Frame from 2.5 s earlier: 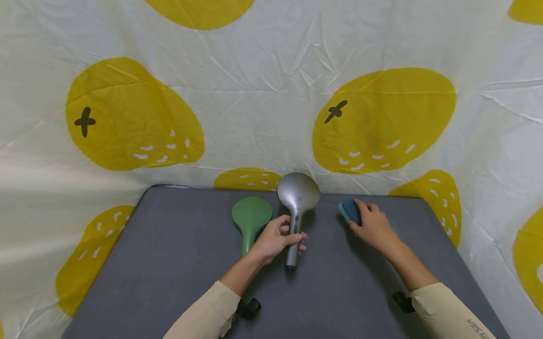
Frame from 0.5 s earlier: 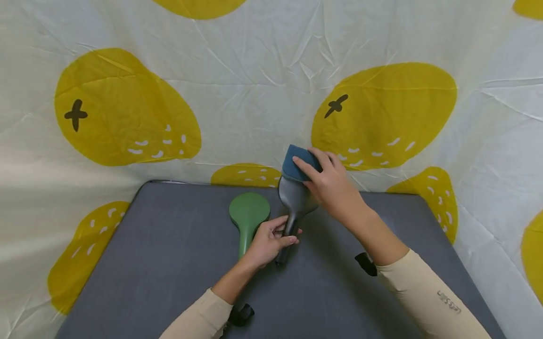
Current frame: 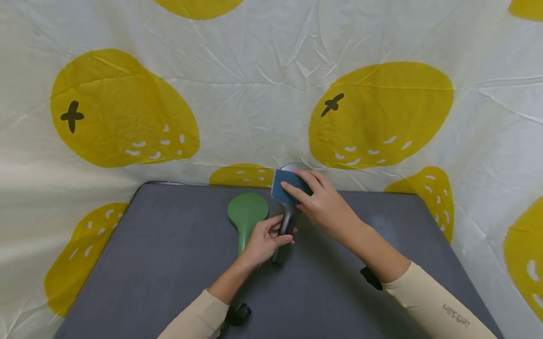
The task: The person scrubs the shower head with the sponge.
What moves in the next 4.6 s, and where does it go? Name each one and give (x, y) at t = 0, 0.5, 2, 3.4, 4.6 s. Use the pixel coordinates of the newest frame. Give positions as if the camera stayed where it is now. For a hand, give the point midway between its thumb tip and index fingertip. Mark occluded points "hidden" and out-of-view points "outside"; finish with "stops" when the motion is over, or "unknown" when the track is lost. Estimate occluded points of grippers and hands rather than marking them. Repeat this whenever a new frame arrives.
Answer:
dark gray metallic shower head: (290, 206) (289, 176) (278, 189) (280, 190) (286, 174)
blue sponge: (287, 186) (282, 197) (301, 191) (299, 179) (290, 193)
left hand: (298, 226) (299, 228) (295, 226) (292, 223) (287, 215)
right hand: (295, 197) (290, 205) (307, 199) (305, 189) (296, 202)

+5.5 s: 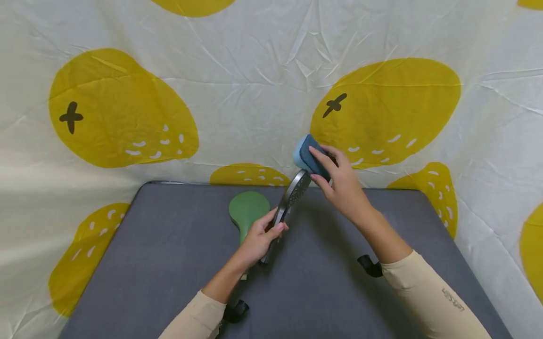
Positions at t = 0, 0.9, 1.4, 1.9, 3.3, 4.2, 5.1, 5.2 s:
dark gray metallic shower head: (291, 196) (300, 176) (297, 194) (279, 189) stops
blue sponge: (311, 157) (286, 197) (308, 157) (295, 188) (302, 164) (305, 174) (315, 181) (317, 176)
left hand: (291, 216) (297, 220) (295, 222) (293, 218) (290, 217) (293, 216) (279, 206) (279, 207)
right hand: (316, 163) (291, 209) (314, 168) (302, 199) (304, 175) (310, 182) (323, 182) (324, 178)

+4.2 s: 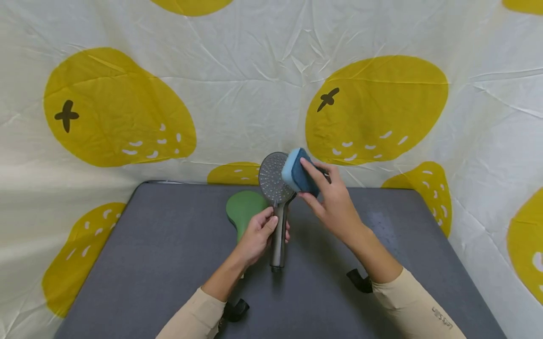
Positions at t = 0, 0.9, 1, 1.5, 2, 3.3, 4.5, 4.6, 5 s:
dark gray metallic shower head: (277, 186) (274, 182) (277, 185) (292, 198) (291, 194) (287, 199) (271, 192) (273, 190) (273, 185)
blue sponge: (300, 172) (310, 179) (312, 174) (303, 168) (320, 170) (295, 174) (313, 185) (312, 188) (309, 188)
left hand: (288, 215) (274, 205) (275, 205) (279, 208) (277, 208) (278, 208) (270, 197) (272, 195) (274, 191)
right hand: (305, 180) (318, 181) (319, 176) (313, 176) (327, 176) (301, 182) (318, 197) (317, 199) (314, 199)

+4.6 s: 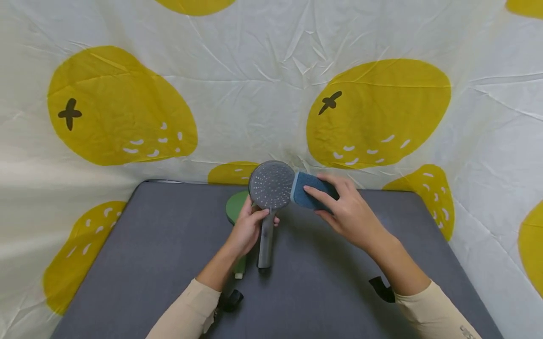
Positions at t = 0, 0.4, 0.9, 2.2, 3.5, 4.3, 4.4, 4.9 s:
dark gray metallic shower head: (271, 192) (272, 188) (274, 179) (281, 165) (271, 160) stops
blue sponge: (311, 191) (308, 192) (306, 189) (295, 210) (287, 230) (289, 191) (288, 193) (289, 230)
left hand: (270, 197) (273, 194) (272, 178) (280, 166) (271, 161) (272, 164) (270, 164) (274, 166)
right hand: (316, 203) (313, 203) (312, 201) (299, 222) (293, 237) (295, 198) (294, 204) (294, 240)

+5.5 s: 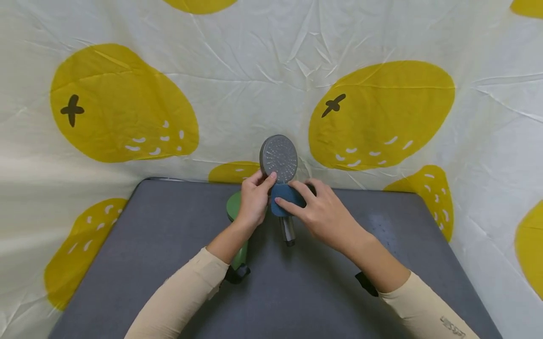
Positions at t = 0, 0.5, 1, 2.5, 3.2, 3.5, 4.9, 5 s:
dark gray metallic shower head: (279, 166) (273, 165) (274, 164) (265, 160) (260, 157) (258, 159) (264, 160) (266, 162)
blue sponge: (286, 199) (285, 239) (282, 210) (289, 197) (295, 212) (303, 228) (284, 237) (287, 234)
left hand: (281, 170) (277, 168) (276, 167) (265, 167) (260, 162) (258, 162) (262, 165) (262, 165)
right hand: (293, 208) (295, 247) (288, 219) (297, 196) (301, 219) (305, 239) (292, 243) (294, 242)

